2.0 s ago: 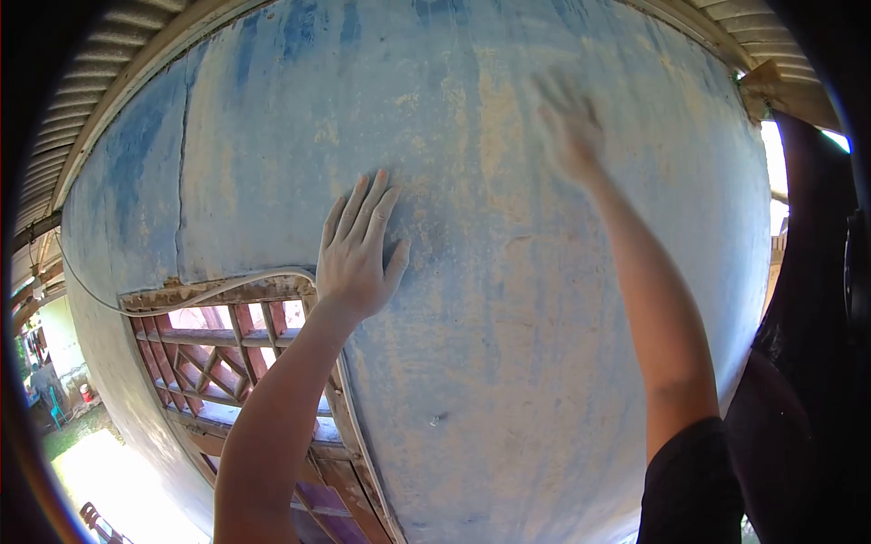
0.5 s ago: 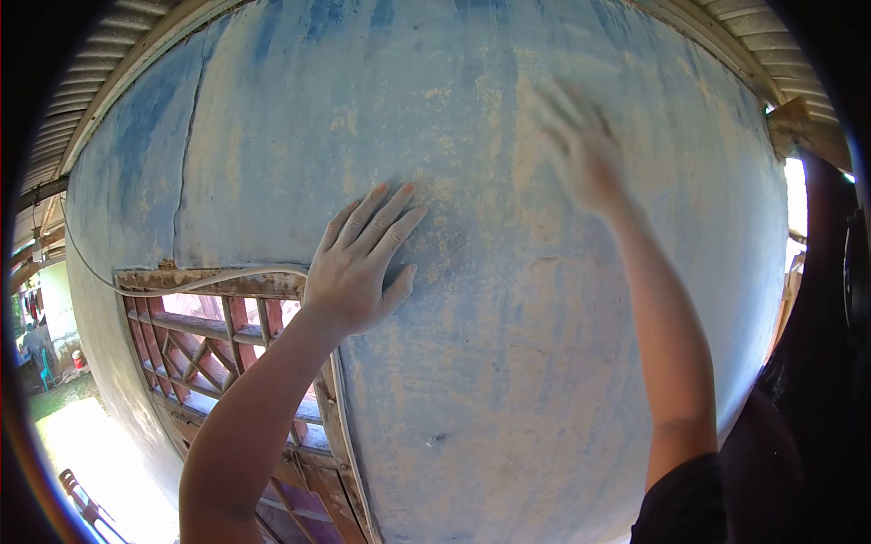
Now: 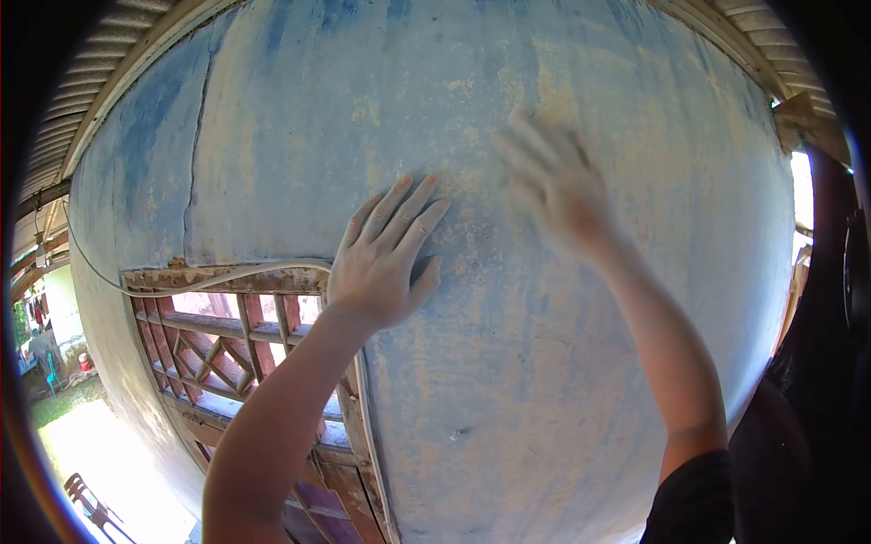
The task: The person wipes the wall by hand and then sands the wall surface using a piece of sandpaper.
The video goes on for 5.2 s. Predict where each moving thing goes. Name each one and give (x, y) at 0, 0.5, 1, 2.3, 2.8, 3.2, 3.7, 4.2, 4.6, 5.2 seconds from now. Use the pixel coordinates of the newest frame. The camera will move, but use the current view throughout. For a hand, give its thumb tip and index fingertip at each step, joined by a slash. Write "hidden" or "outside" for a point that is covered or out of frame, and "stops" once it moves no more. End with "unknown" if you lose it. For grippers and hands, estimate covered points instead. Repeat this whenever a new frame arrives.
folded gray sandpaper: (529, 189) (488, 201) (446, 214) hidden hidden hidden (381, 185) (366, 181) (363, 151) (361, 108)
left hand: (424, 256)/(445, 197) (359, 269)/(362, 201) (351, 262)/(349, 193) (317, 216)/(303, 159) (305, 211)/(297, 160) (297, 219)/(288, 166) (293, 220)/(286, 168) (289, 223)/(284, 170) (286, 227)/(281, 175) (281, 235)/(270, 182)
right hand: (509, 179)/(496, 132) (455, 225)/(434, 181) (417, 262)/(385, 220) (436, 93)/(435, 60) (388, 116)/(377, 80) unknown

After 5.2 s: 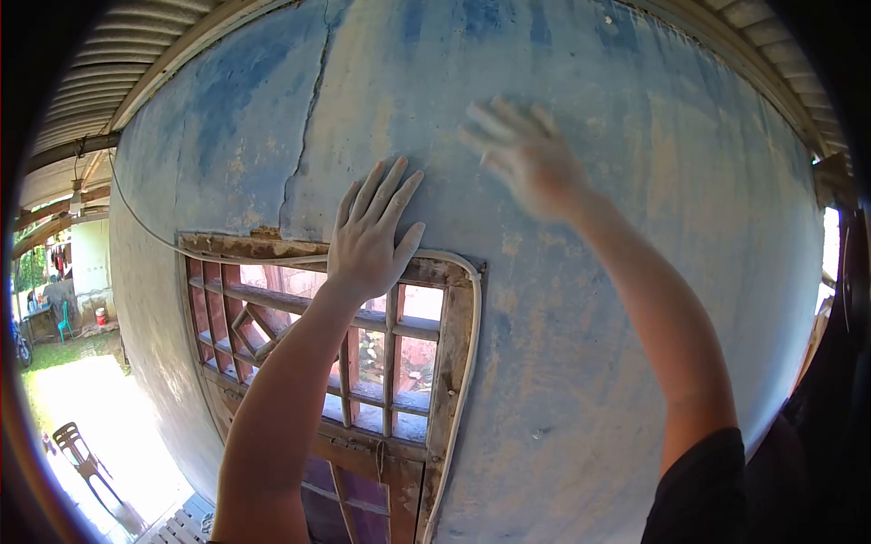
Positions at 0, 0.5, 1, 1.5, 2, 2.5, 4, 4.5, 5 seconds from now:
folded gray sandpaper: (517, 122) (556, 73) (575, 78) (489, 209) (450, 140) (449, 123) (437, 134) (415, 125) (443, 121)
left hand: (415, 224)/(415, 169) (406, 228)/(406, 174) (405, 231)/(409, 175) (484, 225)/(473, 158) (441, 153)/(458, 127) (457, 144)/(474, 119) (434, 156)/(455, 131) (421, 147)/(434, 119) (436, 152)/(455, 119)
right hand: (481, 159)/(459, 132) (529, 88)/(518, 65) (542, 90)/(531, 68) (487, 205)/(473, 212) (529, 212)/(535, 168) (528, 219)/(536, 176) (535, 223)/(542, 186) (537, 223)/(544, 187) (516, 228)/(522, 192)

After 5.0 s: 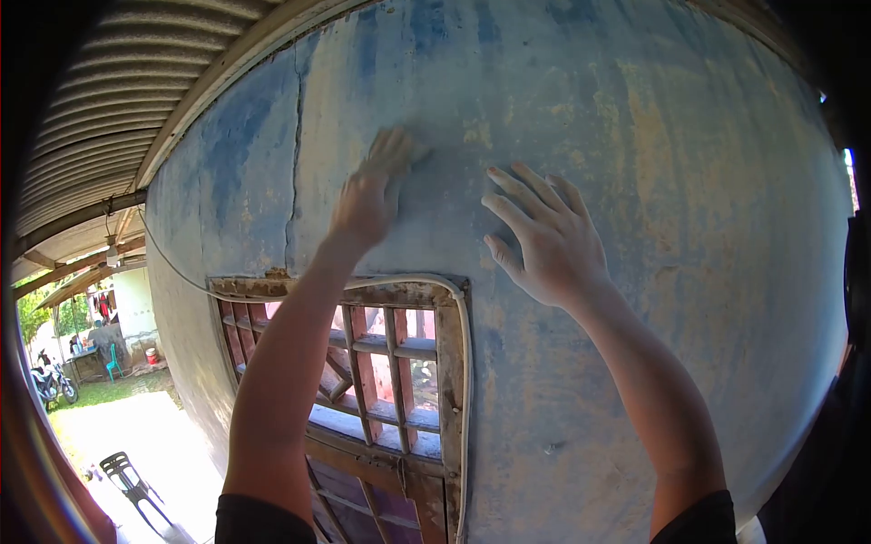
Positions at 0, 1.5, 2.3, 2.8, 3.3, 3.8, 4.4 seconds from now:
folded gray sandpaper: (406, 147) (412, 212) (392, 156) (378, 142) (383, 155) (380, 173) (386, 174)
left hand: (406, 178)/(417, 142) (409, 234)/(416, 198) (403, 176)/(398, 143) (386, 157)/(379, 132) (391, 167)/(387, 143) (377, 197)/(391, 165) (387, 198)/(399, 168)
right hand: (489, 240)/(491, 201) (501, 247)/(501, 214) (503, 249)/(507, 220) (504, 253)/(507, 223) (499, 258)/(504, 225) (497, 267)/(498, 232) (496, 259)/(500, 219)

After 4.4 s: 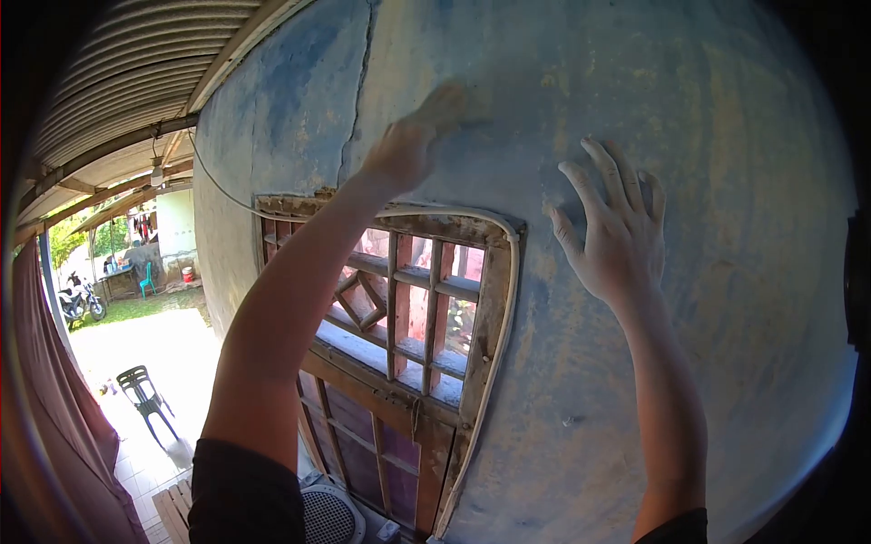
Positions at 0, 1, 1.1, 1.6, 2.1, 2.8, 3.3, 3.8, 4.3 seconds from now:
folded gray sandpaper: (456, 105) (489, 142) (477, 120) (497, 135) (521, 150) (459, 78) (456, 54) (484, 63) (565, 94)
left hand: (455, 129)/(470, 101) (485, 169)/(504, 137) (470, 143)/(485, 111) (493, 164)/(509, 135) (519, 181)/(537, 150) (465, 94)/(468, 66) (467, 68)/(477, 45) (487, 86)/(498, 60) (556, 123)/(580, 95)
right hand: (559, 208)/(569, 169) (557, 210)/(569, 167) (565, 215)/(567, 172) (633, 191)/(641, 154) (632, 201)/(646, 159) unknown

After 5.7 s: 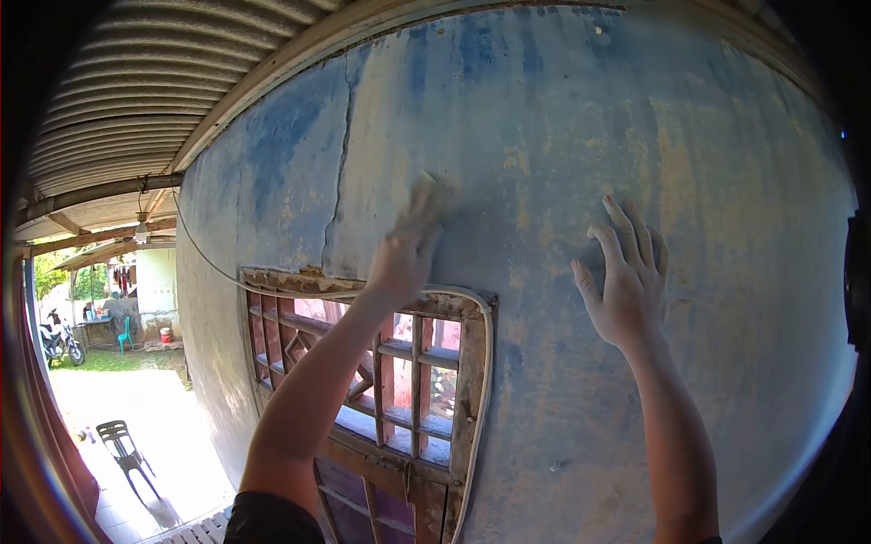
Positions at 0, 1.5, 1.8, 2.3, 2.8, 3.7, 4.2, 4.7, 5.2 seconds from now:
folded gray sandpaper: (431, 196) (423, 146) (425, 229) (426, 216) (422, 185) (415, 188) (416, 194) (420, 245) (481, 240)
left hand: (434, 230)/(440, 197) (426, 164)/(428, 138) (426, 248)/(429, 219) (426, 240)/(431, 209) (418, 207)/(421, 181) (411, 209)/(415, 184) (409, 215)/(415, 191) (416, 267)/(425, 239) (473, 270)/(480, 241)
right hand: (580, 258)/(596, 229) (545, 249)/(558, 224) (540, 258)/(552, 230) (537, 261)/(551, 231) unknown

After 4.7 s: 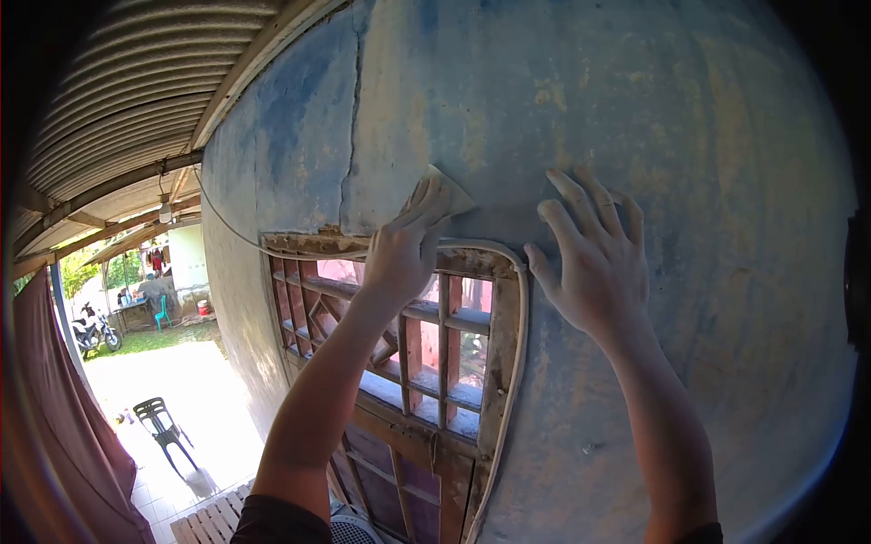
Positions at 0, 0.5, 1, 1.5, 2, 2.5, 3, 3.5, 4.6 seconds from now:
folded gray sandpaper: (442, 194) (513, 187) (512, 195) (464, 198) (375, 203) (359, 208) (370, 207) (432, 199) (453, 197)
left hand: (440, 219)/(448, 187) (504, 221)/(512, 188) (501, 215)/(492, 186) (484, 212)/(463, 192) (390, 213)/(380, 212) (376, 219)/(371, 236) (397, 217)/(392, 198) (443, 224)/(441, 194) (455, 231)/(462, 204)
right hand: (539, 243)/(552, 210) (547, 254)/(556, 208) (609, 224)/(627, 187) (611, 226)/(628, 188) (614, 227)/(629, 187) (613, 232)/(628, 190) (614, 229)/(631, 191) (616, 236)/(630, 196) (614, 243)/(629, 206)

